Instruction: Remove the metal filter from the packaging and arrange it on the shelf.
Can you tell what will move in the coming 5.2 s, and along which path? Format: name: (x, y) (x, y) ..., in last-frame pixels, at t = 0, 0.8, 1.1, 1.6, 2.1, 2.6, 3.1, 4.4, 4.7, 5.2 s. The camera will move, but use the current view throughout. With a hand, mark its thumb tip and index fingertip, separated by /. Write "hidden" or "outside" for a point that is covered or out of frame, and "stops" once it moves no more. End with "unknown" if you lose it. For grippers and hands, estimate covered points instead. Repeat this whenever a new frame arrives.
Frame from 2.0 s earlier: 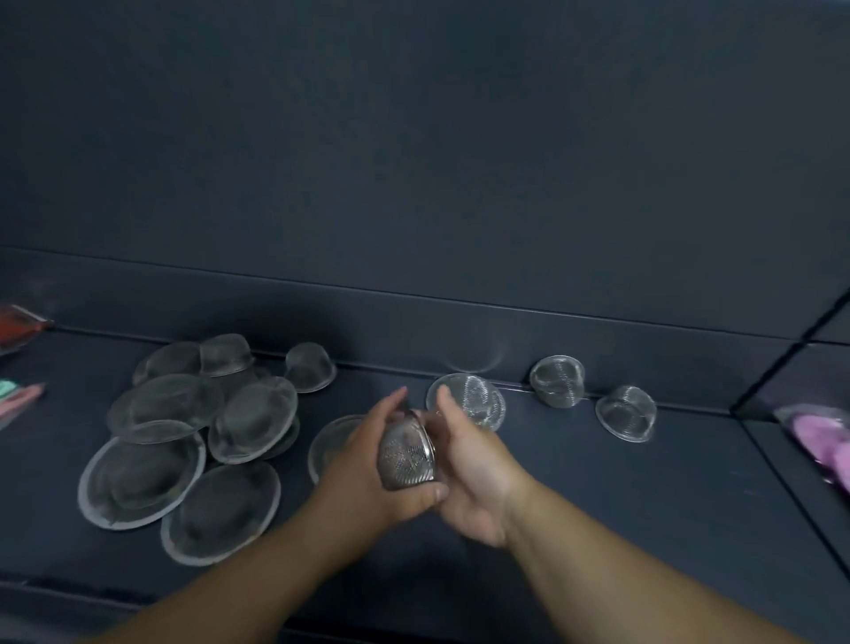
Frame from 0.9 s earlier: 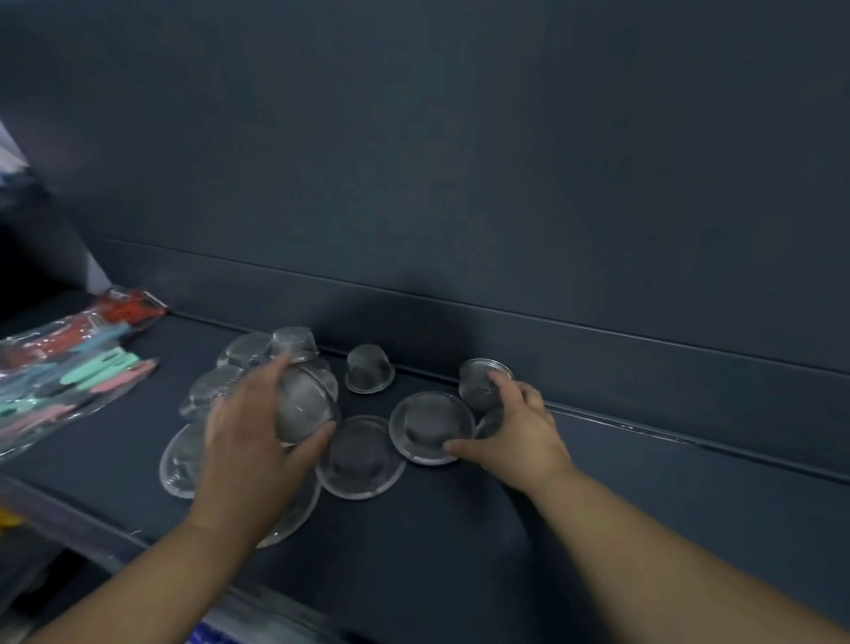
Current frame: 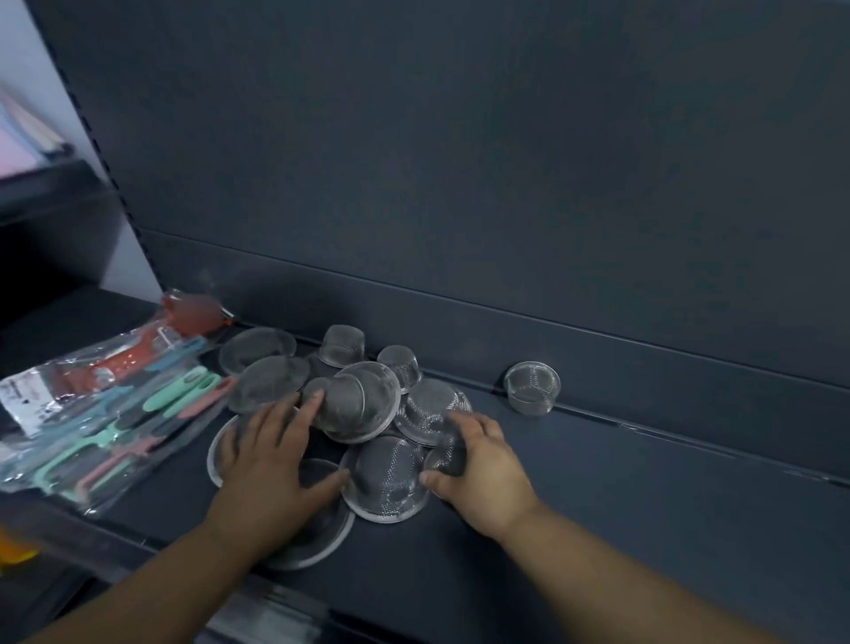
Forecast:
small mesh strainer: (339, 401) (323, 391) (451, 427) (804, 528) outside outside outside stops
small mesh strainer: (448, 454) (466, 453) (579, 466) outside outside outside outside stops
small mesh strainer: (531, 386) (531, 386) (531, 386) (531, 386) (531, 386) (531, 386) (531, 386) (481, 379) (474, 393) (565, 447)
small mesh strainer: (341, 345) (341, 345) (341, 345) hidden hidden hidden hidden (349, 350) (349, 348) (453, 378)
left hand: (346, 473)/(315, 388) (331, 417)/(326, 359) (462, 467)/(463, 399) (830, 569)/(829, 494) outside outside outside (349, 343)/(328, 313) (357, 350)/(328, 319) (480, 392)/(451, 336)
right hand: (420, 473)/(444, 408) (447, 473)/(470, 418) (553, 474)/(588, 437) outside outside outside outside (458, 393)/(459, 351) (450, 396)/(461, 354) (561, 450)/(588, 407)

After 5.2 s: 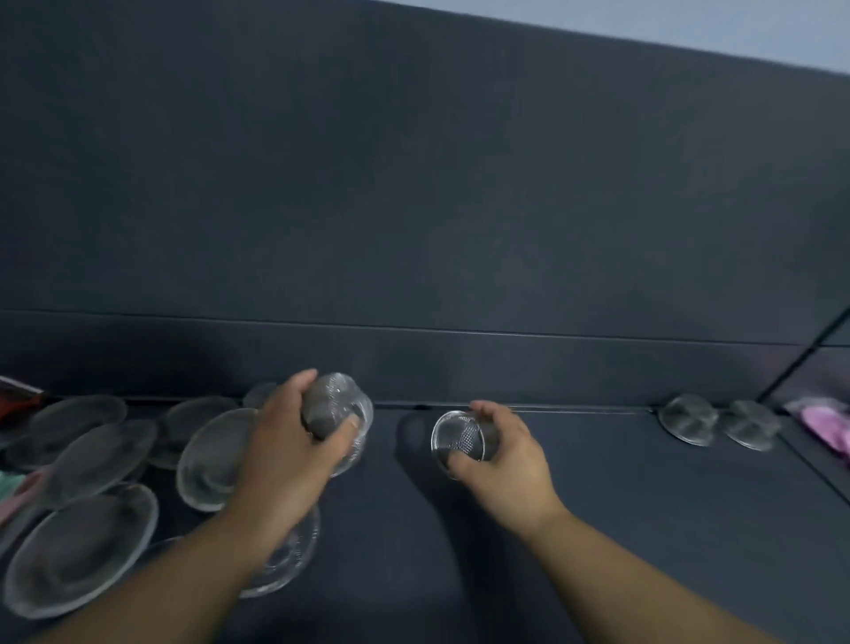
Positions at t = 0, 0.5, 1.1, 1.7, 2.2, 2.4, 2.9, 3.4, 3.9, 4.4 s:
small mesh strainer: (460, 441) (759, 493) (793, 481) (802, 476) stops
small mesh strainer: (335, 405) (676, 478) (744, 478) stops
small mesh strainer: (263, 396) (263, 396) (263, 396) (263, 396) (263, 396) (263, 396) (268, 398) (266, 380) (240, 438) (238, 447)
wide-rimmed mesh strainer: (80, 547) (80, 547) (80, 547) (80, 547) (80, 547) (80, 547) (80, 547) (105, 533) (130, 545) (167, 543)
left hand: (358, 417)/(320, 366) (701, 497)/(667, 446) (777, 495)/(730, 448) (740, 491)/(680, 433) (348, 528)/(292, 469) (160, 521)/(104, 467) (100, 487)/(75, 452) (153, 524)/(104, 459) (188, 554)/(140, 456) (151, 505)/(135, 456)
right hand: (447, 453)/(464, 405) (776, 504)/(769, 457) (811, 493)/(793, 442) (767, 467)/(753, 412) (448, 512)/(442, 440) (320, 481)/(326, 421) (278, 412)/(239, 375) (267, 401)/(242, 345) (220, 473)/(220, 405) (220, 486)/(216, 407)

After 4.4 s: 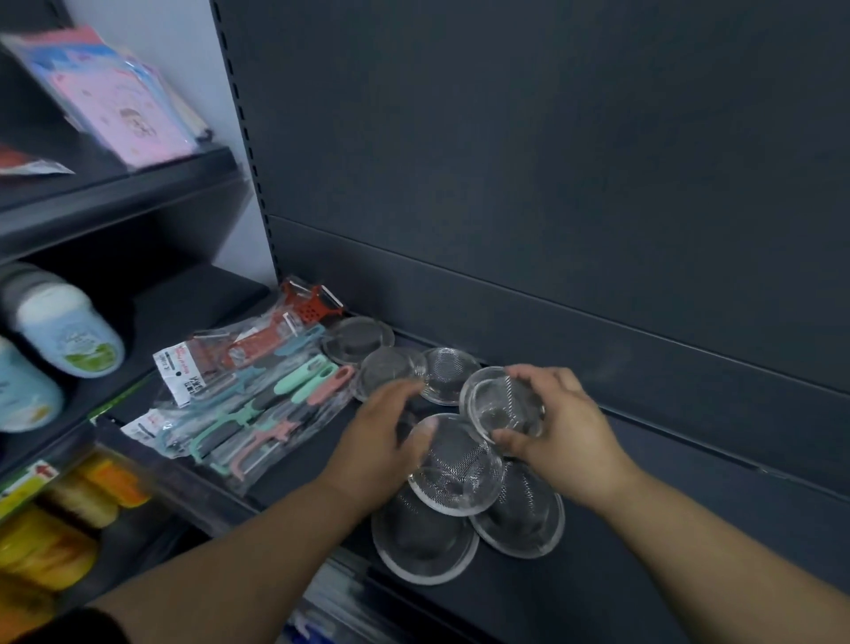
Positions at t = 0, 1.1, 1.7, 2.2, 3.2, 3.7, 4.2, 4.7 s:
small mesh strainer: (505, 405) (490, 466) outside outside hidden hidden hidden hidden
small mesh strainer: hidden (395, 404) (724, 525) outside outside stops
wide-rimmed mesh strainer: (454, 463) (442, 494) (442, 494) (442, 494) (442, 494) (442, 494) (449, 496) (459, 485)
left hand: (445, 427)/(428, 381) (398, 427)/(393, 365) (760, 567)/(763, 480) outside outside (682, 629)/(623, 517) (470, 543)/(433, 445) (468, 506)/(443, 436)
right hand: (494, 434)/(501, 364) (462, 493)/(490, 432) outside outside outside outside/(770, 563) (508, 543)/(531, 455) (509, 536)/(529, 463)

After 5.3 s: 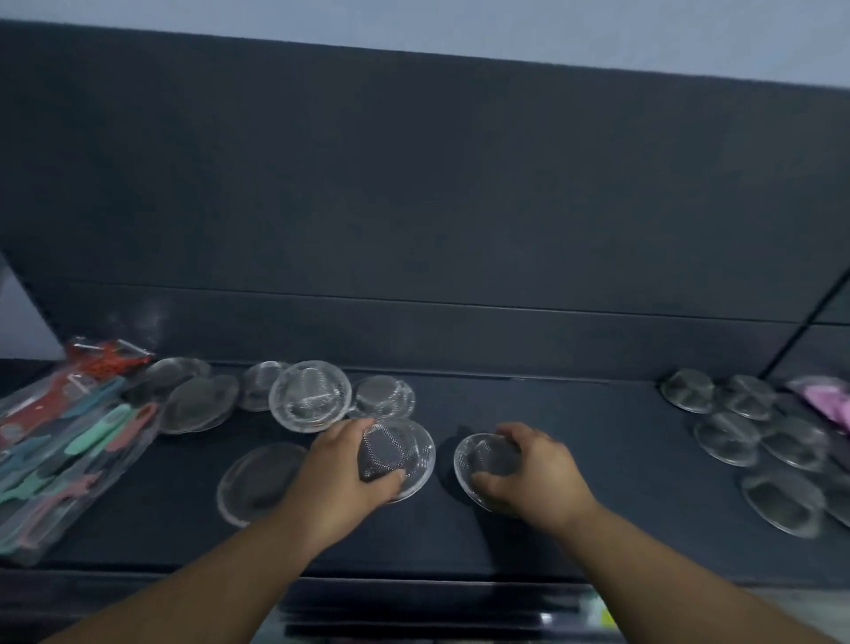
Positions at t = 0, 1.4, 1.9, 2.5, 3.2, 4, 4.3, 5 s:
wide-rimmed mesh strainer: (396, 458) (568, 403) (568, 398) (559, 399) stops
wide-rimmed mesh strainer: (486, 469) (623, 410) (615, 406) (625, 404) stops
wide-rimmed mesh strainer: (263, 485) (263, 485) (263, 485) (263, 485) (273, 475) (245, 436) (374, 418) (628, 463)
wide-rimmed mesh strainer: (311, 396) (311, 396) (311, 396) (311, 396) (311, 396) (334, 365) (470, 387) (688, 460)
left hand: (406, 469)/(378, 408) (580, 408)/(549, 371) (581, 402)/(550, 363) (510, 444)/(468, 401) (297, 485)/(265, 427) (269, 457)/(257, 400) (390, 438)/(373, 379) (640, 471)/(590, 422)
right hand: (473, 474)/(491, 425) (631, 416)/(629, 379) (620, 410)/(621, 377) (582, 447)/(571, 401) (329, 435)/(335, 387) (323, 383)/(330, 333) (457, 398)/(470, 352) (697, 477)/(680, 417)

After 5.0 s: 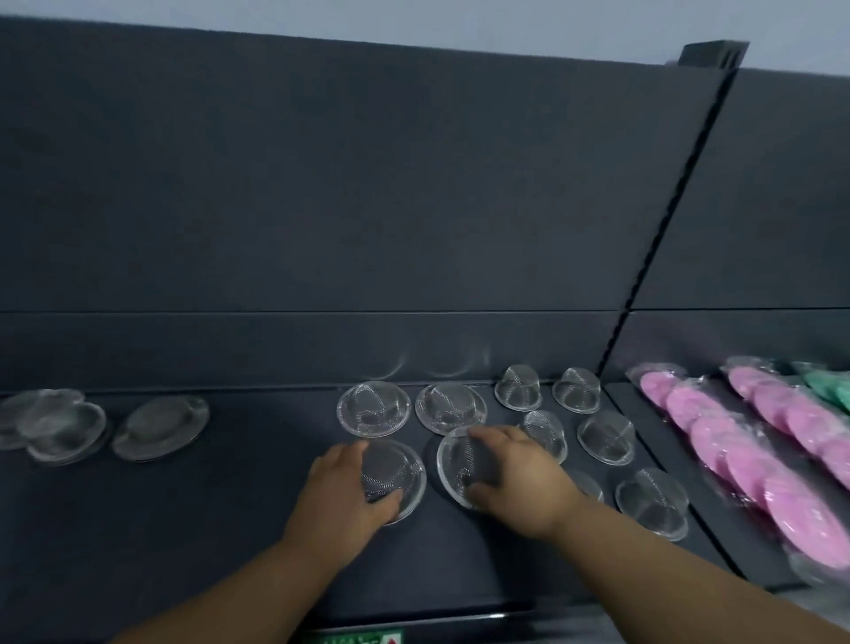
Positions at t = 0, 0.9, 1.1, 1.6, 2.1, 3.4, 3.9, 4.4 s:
wide-rimmed mesh strainer: (388, 479) (379, 463) (380, 468) (366, 462) stops
wide-rimmed mesh strainer: (471, 467) (453, 464) (454, 465) (461, 460) stops
wide-rimmed mesh strainer: (161, 426) (161, 426) (161, 426) (161, 426) (142, 427) (216, 428) (456, 496) (467, 540)
wide-rimmed mesh strainer: outside outside outside outside outside (37, 412) (350, 504) (381, 547)
left hand: (405, 487)/(371, 434) (391, 473)/(367, 417) (391, 473)/(363, 419) (218, 474)/(183, 425) outside (22, 414)/outside (363, 515)/(348, 445) (410, 553)/(395, 480)
right hand: (467, 487)/(466, 421) (446, 481)/(455, 421) (441, 484)/(449, 423) (296, 483)/(308, 417) (63, 457)/(95, 404) (161, 440)/(197, 388) (431, 517)/(448, 440) (451, 560)/(459, 483)

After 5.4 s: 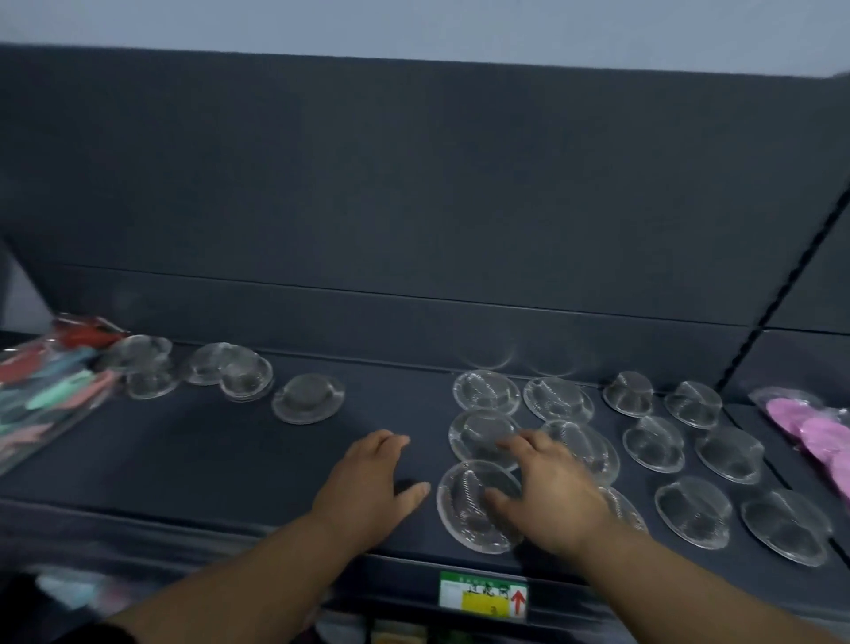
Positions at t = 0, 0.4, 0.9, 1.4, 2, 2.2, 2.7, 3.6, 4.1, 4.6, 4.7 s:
small mesh strainer: (246, 374) (246, 374) (242, 376) (294, 367) (353, 401) (408, 407) (696, 487) (561, 402) (494, 408) (571, 383) (571, 390)
small mesh strainer: hidden hidden hidden (235, 376) (271, 357) (332, 374) (607, 451) (476, 383) (429, 384) (490, 361) (503, 369)
left hand: (431, 475)/(411, 421) (230, 408)/(217, 372) (189, 384)/(189, 344) (239, 380)/(246, 339) (278, 368)/(269, 330) (341, 387)/(333, 340) (627, 466)/(598, 401) (494, 397)/(471, 351) (446, 395)/(428, 357) (509, 376)/(486, 329) (521, 382)/(498, 341)
right hand: (481, 485)/(489, 431) (311, 430)/(333, 388) (214, 383)/(236, 335) (261, 367)/(294, 334) (320, 400)/(357, 365) (379, 408)/(416, 369) (686, 493)/(713, 440) (548, 397)/(568, 381) (478, 403)/(498, 368) (557, 376)/(585, 353) (557, 382)/(585, 365)

